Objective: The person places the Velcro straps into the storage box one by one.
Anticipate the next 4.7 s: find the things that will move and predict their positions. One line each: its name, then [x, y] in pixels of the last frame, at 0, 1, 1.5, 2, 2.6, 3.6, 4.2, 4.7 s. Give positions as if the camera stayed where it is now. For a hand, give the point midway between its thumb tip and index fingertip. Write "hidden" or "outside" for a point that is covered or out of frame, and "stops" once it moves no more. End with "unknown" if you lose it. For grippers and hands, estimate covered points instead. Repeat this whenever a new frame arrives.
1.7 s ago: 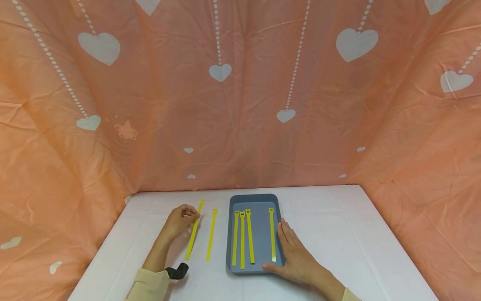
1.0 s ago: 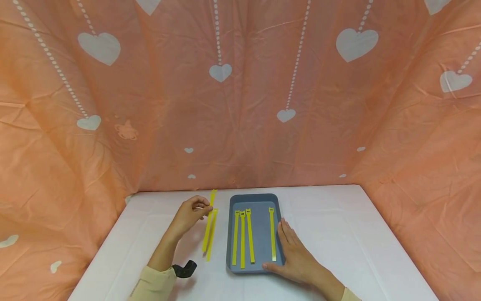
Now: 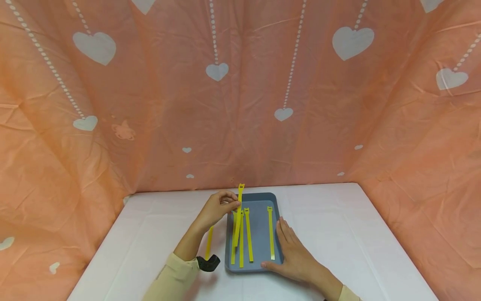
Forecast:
yellow Velcro strap: [238, 217] [260, 221] [261, 225] [264, 231] stops
left hand: [236, 203] [256, 206] [257, 210] [259, 217] [260, 218] [261, 218] [260, 218] [254, 211]

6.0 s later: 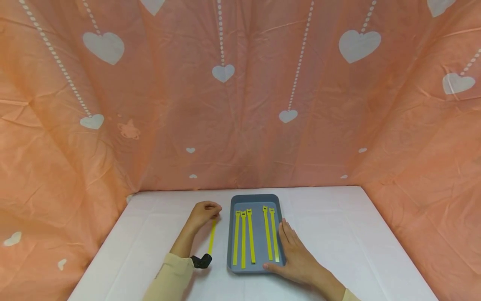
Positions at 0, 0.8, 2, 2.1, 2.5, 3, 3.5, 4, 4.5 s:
yellow Velcro strap: [213, 235] [213, 235] [210, 235] [211, 235] [211, 234] [211, 233] [210, 232] [210, 229] [217, 218]
left hand: [217, 209] [210, 218] [211, 220] [211, 220] [210, 220] [210, 219] [211, 217] [212, 213] [216, 205]

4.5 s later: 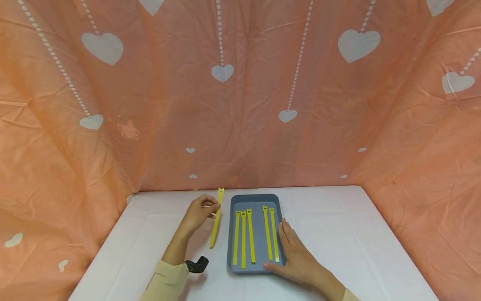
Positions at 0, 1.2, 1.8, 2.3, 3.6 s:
yellow Velcro strap: [217, 218] [254, 221] [262, 224] [262, 227] [262, 232]
left hand: [215, 205] [253, 206] [259, 209] [258, 212] [257, 217]

